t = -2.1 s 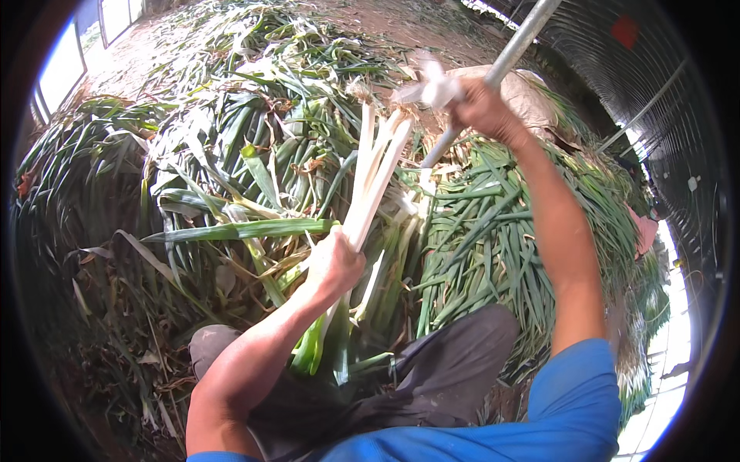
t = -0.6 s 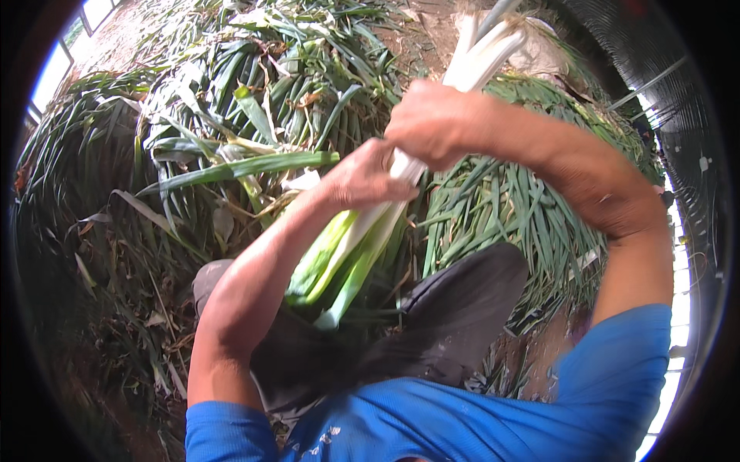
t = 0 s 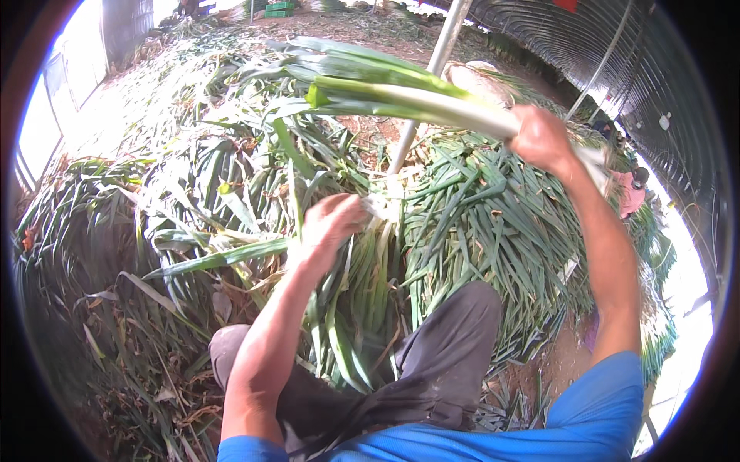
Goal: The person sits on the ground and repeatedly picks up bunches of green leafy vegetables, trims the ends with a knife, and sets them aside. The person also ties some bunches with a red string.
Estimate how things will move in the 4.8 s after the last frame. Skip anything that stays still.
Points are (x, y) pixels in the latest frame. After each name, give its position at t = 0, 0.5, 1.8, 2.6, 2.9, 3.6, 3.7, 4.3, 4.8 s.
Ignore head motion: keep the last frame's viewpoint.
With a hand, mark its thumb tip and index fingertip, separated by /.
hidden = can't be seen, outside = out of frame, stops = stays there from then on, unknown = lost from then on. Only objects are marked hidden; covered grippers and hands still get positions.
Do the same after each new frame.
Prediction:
bunch of green onions: (445, 109) (419, 237) hidden hidden hidden hidden hidden hidden hidden
bunch of green onions: hidden hidden hidden (379, 259) (371, 249) (373, 247) (372, 240) (319, 239) (339, 254)
left hand: (352, 197)/(354, 198) (375, 197)/(383, 196) (296, 201)/(300, 199) (260, 215)/(254, 211) (263, 235)/(256, 227) (281, 242)/(274, 233) (293, 240)/(288, 231) (331, 221)/(330, 227) (351, 244)/(351, 249)
right hand: (522, 137)/(513, 129) (453, 281)/(450, 260) (543, 380)/(544, 377) (376, 243)/(385, 249) (360, 234)/(378, 242) (369, 239)/(370, 243) (366, 235)/(367, 236) (326, 207)/(320, 213) (402, 77)/(398, 75)

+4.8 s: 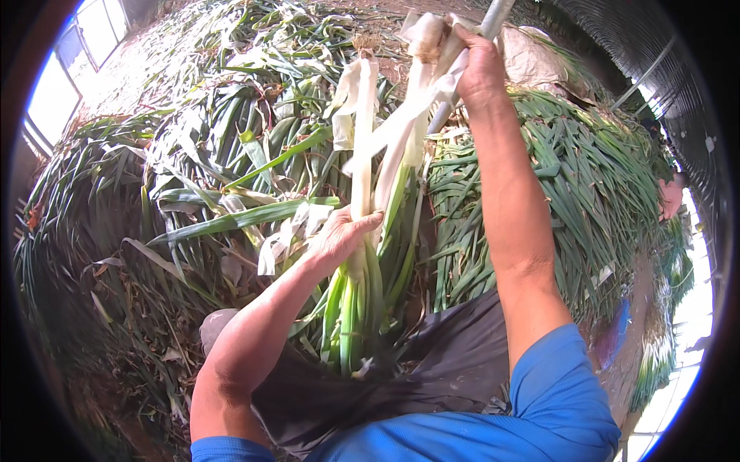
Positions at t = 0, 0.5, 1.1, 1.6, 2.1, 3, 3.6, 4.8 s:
bunch of green onions: (364, 225) (357, 226) (363, 253) (372, 256) (346, 262) (302, 197) (335, 207) (322, 212)
green onion outer leaves and skin: hidden hidden hidden (480, 116) (487, 142) outside hidden hidden
left hand: (380, 217)/(379, 220) (364, 222)/(373, 232) (368, 226)/(384, 232) (390, 256)/(412, 274) (364, 258)/(383, 276) (333, 177)/(329, 182) (364, 203)/(361, 200) (340, 170)/(347, 165)
right hand: (459, 24)/(453, 21) (479, 65)/(473, 64) (388, 207)/(380, 207) (508, 88)/(466, 72) (548, 71)/(543, 79) outside outside/(433, 10) (320, 128)/(330, 108)

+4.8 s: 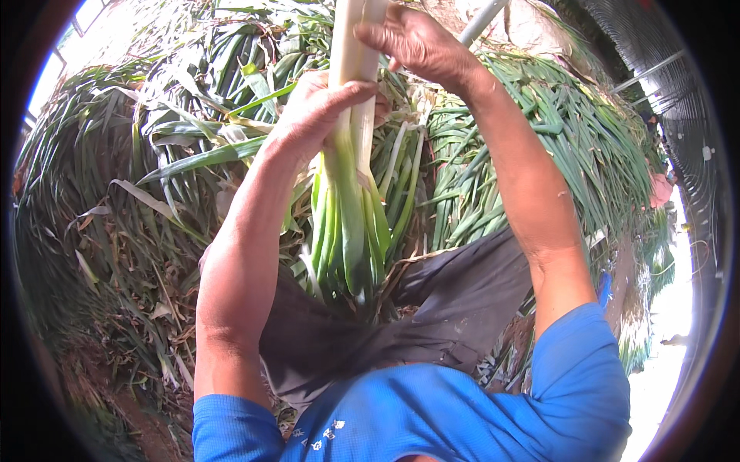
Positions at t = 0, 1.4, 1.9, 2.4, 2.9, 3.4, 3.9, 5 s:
bunch of green onions: (350, 127) (477, 142) (611, 142) (647, 333) outside hidden hidden hidden
bunch of green onions: hidden hidden hidden hidden hidden hidden (379, 200) (169, 144)
left hand: (374, 86)/(375, 87) (503, 166)/(499, 150) (336, 47)/(327, 48) (323, 69)/(314, 72) (320, 83)/(316, 89) (331, 100)/(322, 94) (309, 134)/(302, 122) (252, 73)/(263, 81)
right hand: (362, 39)/(361, 31) (523, 121)/(516, 117) (668, 188)/(667, 184) (632, 359)/(637, 360) (543, 436)/(535, 443) (548, 202)/(539, 196) (389, 176)/(392, 179) (414, 176)/(416, 181)

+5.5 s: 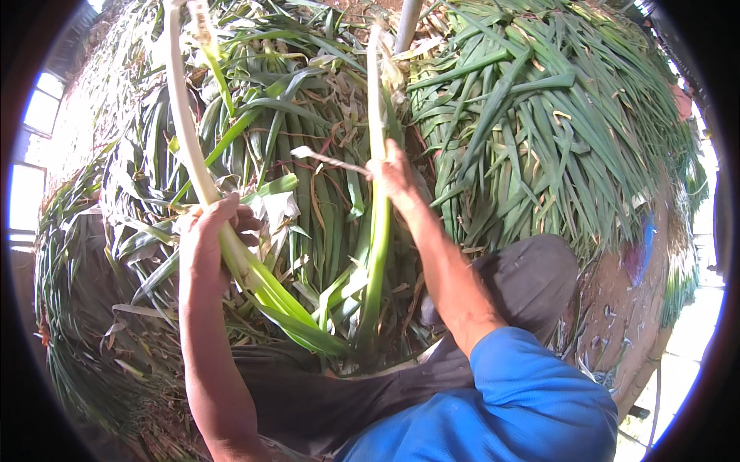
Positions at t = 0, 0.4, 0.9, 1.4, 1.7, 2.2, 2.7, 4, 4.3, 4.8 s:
bunch of green onions: (225, 237) (216, 223) (123, 272) (135, 300) (153, 277) (225, 221) (250, 206) (315, 196) (322, 219) (333, 211)
left hand: (225, 199)/(227, 215) (206, 204)/(211, 193) (105, 228)/(118, 216) (115, 243)/(128, 234) (137, 224)/(150, 217) (198, 211)/(206, 218) (211, 225)/(218, 223) (284, 254)/(304, 236) (305, 331)/(336, 296) (312, 308)/(324, 277)
right hand: (368, 163)/(372, 156) (285, 217)/(287, 205) (386, 156)/(380, 155) (374, 158)/(378, 159) (379, 155)/(381, 156) (379, 168)/(386, 162) (326, 144)/(316, 133) (393, 57)/(408, 24) outside outside

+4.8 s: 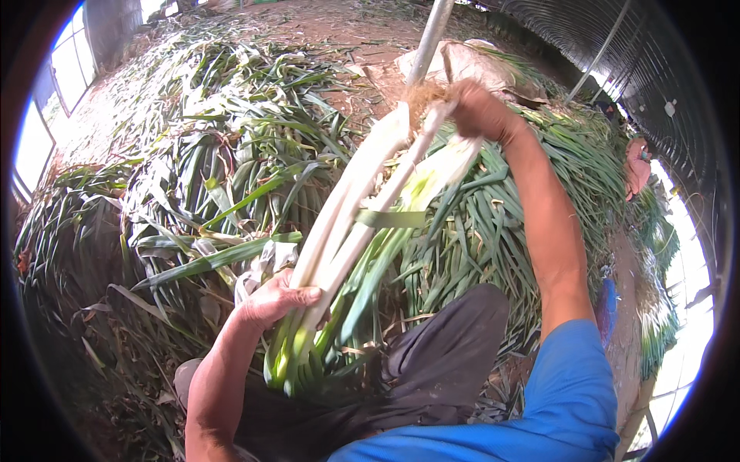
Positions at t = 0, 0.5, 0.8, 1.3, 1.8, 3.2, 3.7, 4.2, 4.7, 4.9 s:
bunch of green onions: (314, 277) (286, 274) (237, 251) (226, 231) (263, 223) (569, 251) outside hidden hidden hidden
green onion outer leaves and skin: (439, 173) (420, 256) (395, 276) (380, 303) hidden hidden hidden hidden hidden hidden
left hand: (313, 294)/(318, 288) (304, 272)/(303, 270) (250, 227)/(250, 231) (232, 208)/(232, 212) (279, 221)/(279, 219) (252, 183)/(255, 181) (257, 189)/(251, 187) (235, 195)/(230, 191) (254, 208)/(247, 200) (251, 232)/(245, 223)
right hand: (446, 104)/(443, 103) (392, 212)/(390, 216) (418, 260)/(420, 258) (374, 275)/(386, 264) (254, 164)/(204, 152) (585, 281)/(589, 270) (600, 455)/outside (559, 335)/(555, 335) (371, 253)/(368, 257) (356, 259)/(357, 261)

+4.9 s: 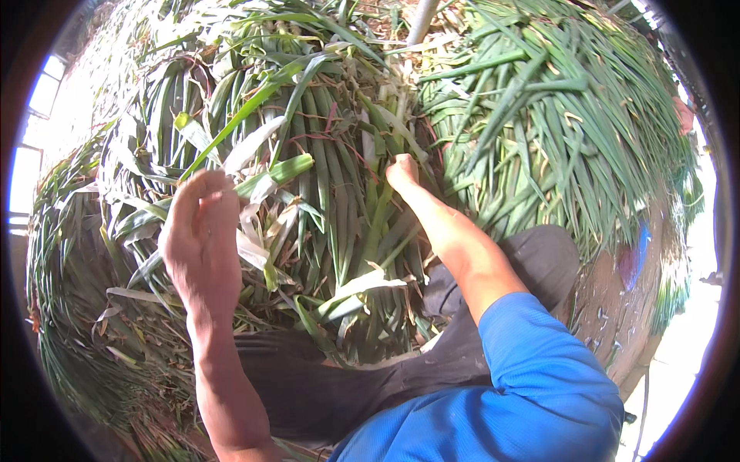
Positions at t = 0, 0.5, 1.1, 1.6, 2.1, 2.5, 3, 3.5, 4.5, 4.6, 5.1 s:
bunch of green onions: (382, 191) (391, 181) (396, 165) (382, 152) (131, 215) (141, 240) (201, 222) (206, 221) (157, 223) (136, 229) (132, 278)
left hand: (224, 194)/(218, 176) (238, 205)/(228, 184) (244, 201)/(236, 179) (280, 196)/(271, 185) (139, 181)/(151, 168) (139, 216)/(153, 198) (213, 193)/(217, 191) (212, 193)/(216, 189) (140, 210)/(165, 159) (116, 223)/(139, 167) (117, 243)/(126, 223)
right hand: (389, 166)/(391, 168) (387, 158)/(389, 156) (384, 115)/(389, 120) (364, 108)/(361, 103) (325, 114)/(319, 120) (388, 156)/(398, 156) (362, 143)/(353, 146) (392, 144)/(399, 142) (308, 169)/(293, 177) (326, 147)/(313, 162) (367, 125)/(383, 126)

